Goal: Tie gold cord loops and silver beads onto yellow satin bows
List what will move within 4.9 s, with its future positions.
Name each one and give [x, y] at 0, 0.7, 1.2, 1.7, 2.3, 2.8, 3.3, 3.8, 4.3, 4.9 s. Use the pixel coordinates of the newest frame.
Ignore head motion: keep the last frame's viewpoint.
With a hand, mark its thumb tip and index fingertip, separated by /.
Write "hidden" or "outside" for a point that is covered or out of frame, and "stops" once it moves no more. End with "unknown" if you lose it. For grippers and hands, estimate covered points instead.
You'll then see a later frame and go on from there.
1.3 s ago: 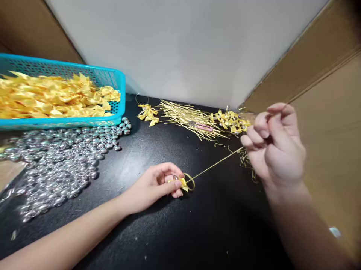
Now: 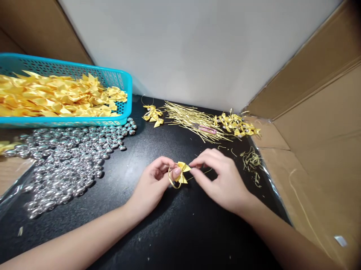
yellow satin bow with gold loop: [181, 173] [182, 175] [182, 178] stops
thin gold thread: [200, 172] [201, 176] [187, 179] [189, 180] [200, 179] [197, 178] [195, 177] [194, 175] [195, 179] [210, 167]
left hand: [183, 170]/[175, 172] [181, 180]/[177, 183] [185, 180]/[179, 178] [183, 184]/[186, 178] [178, 180]/[182, 182] [179, 176]/[181, 183] [177, 176]/[179, 183] [175, 172]/[176, 181] stops
right hand: [194, 167]/[192, 168] [189, 175]/[186, 178] [187, 177]/[184, 182] [186, 175]/[187, 181] [184, 176]/[187, 182] [183, 180]/[187, 183] [179, 183]/[184, 176] [199, 173]/[202, 179] [191, 176]/[194, 179] [218, 154]/[218, 156]

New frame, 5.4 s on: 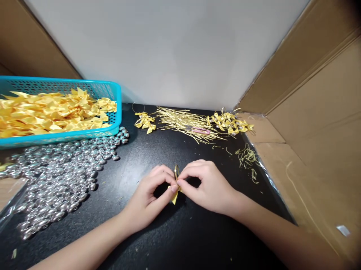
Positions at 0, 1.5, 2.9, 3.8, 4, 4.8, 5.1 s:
left hand: [176, 185]/[176, 194] [176, 186]/[175, 196] [173, 181]/[176, 187] [169, 179]/[171, 187] [173, 184]/[172, 185] stops
right hand: [180, 181]/[179, 190] [181, 182]/[184, 190] [172, 183]/[172, 183] [179, 179]/[177, 174] [177, 180]/[176, 176] [176, 181]/[173, 183] [179, 177]/[178, 185]

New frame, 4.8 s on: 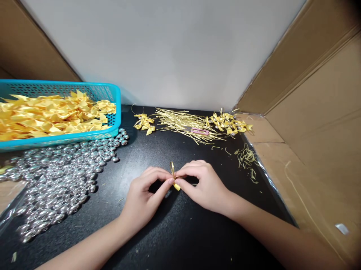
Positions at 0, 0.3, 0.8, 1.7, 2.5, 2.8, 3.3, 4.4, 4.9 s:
left hand: [171, 180]/[173, 186] [173, 182]/[175, 186] [172, 183]/[174, 187] [170, 181]/[173, 185] [174, 183]/[170, 174] [172, 180]/[165, 181] [173, 183]/[165, 185] [171, 180]/[158, 184] [172, 180]/[157, 185]
right hand: [175, 182]/[173, 184] [178, 178]/[177, 186] [181, 178]/[184, 185] [176, 179]/[172, 178] [177, 178]/[176, 179] [177, 178]/[176, 180] [180, 176]/[179, 180] [175, 185]/[173, 170] [178, 185]/[177, 166]

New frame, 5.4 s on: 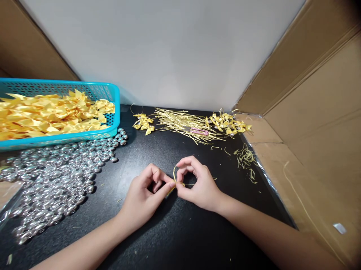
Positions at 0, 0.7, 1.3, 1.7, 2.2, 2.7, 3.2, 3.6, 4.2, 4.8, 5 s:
thin gold thread: [190, 184] [191, 185] [190, 180] [190, 181] [189, 181] hidden hidden hidden [170, 180] [159, 179] [163, 181]
left hand: [171, 181]/[155, 186] [172, 182]/[156, 188] [171, 182]/[154, 187] [172, 180]/[155, 186] [172, 180]/[157, 185] [173, 180]/[159, 184] [173, 184]/[174, 184] [166, 180]/[168, 187] [174, 182]/[164, 192] [157, 172]/[143, 188] [165, 176]/[165, 175]
right hand: [177, 186]/[178, 170] [178, 187]/[179, 173] [176, 186]/[178, 173] [177, 183]/[181, 171] [176, 184]/[181, 168] [176, 183]/[184, 163] [175, 187]/[182, 169] [175, 186]/[183, 166] [175, 187]/[182, 169] stops

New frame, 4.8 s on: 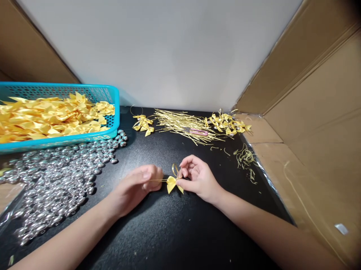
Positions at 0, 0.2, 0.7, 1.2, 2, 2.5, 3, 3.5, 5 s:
yellow satin bow with gold loop: [174, 184] [174, 184] [173, 185] [174, 181] [171, 189] [170, 188] [174, 187] [172, 186] [167, 190]
thin gold thread: [159, 180] [163, 182] [170, 178] [159, 172] [167, 184] [171, 184] [171, 186] [186, 188] [169, 178]
left hand: [156, 173]/[143, 189] [165, 177]/[165, 176] [170, 181]/[172, 188] [152, 165]/[143, 180] [170, 187]/[172, 188] [166, 185]/[167, 193] [170, 185]/[153, 202] [170, 182]/[156, 203] [159, 184]/[161, 192]
right hand: [173, 188]/[183, 169] [174, 188]/[181, 170] [171, 190]/[181, 172] [174, 184]/[183, 167] [174, 185]/[176, 186] [176, 185]/[176, 187] [176, 186]/[176, 189] [174, 191]/[176, 184] [170, 189]/[170, 186]

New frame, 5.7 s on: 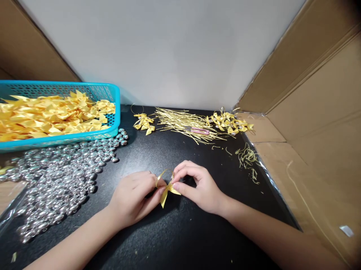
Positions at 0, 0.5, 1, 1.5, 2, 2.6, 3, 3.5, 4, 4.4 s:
yellow satin bow with gold loop: [169, 190] [171, 191] [170, 185] [174, 185] [173, 188] [173, 191] [174, 191] [173, 191] [171, 193] [170, 191]
thin gold thread: [171, 179] [169, 184] [167, 179] [170, 179] [165, 182] [167, 187] [169, 187] hidden hidden hidden
left hand: [162, 185]/[162, 193] [163, 187]/[165, 195] [162, 176]/[165, 185] [167, 184]/[171, 183] [169, 183]/[169, 189] [166, 187]/[168, 193] [168, 188]/[170, 194] [170, 185]/[169, 195] [170, 186]/[169, 198] [170, 184]/[170, 194]
right hand: [172, 186]/[173, 189] [170, 186]/[170, 185] [174, 179]/[172, 181] [175, 180]/[172, 184] [174, 183]/[172, 186] [173, 186]/[172, 189] [173, 185]/[172, 189] [173, 185]/[172, 189] [175, 188]/[166, 194] [174, 186]/[169, 192]

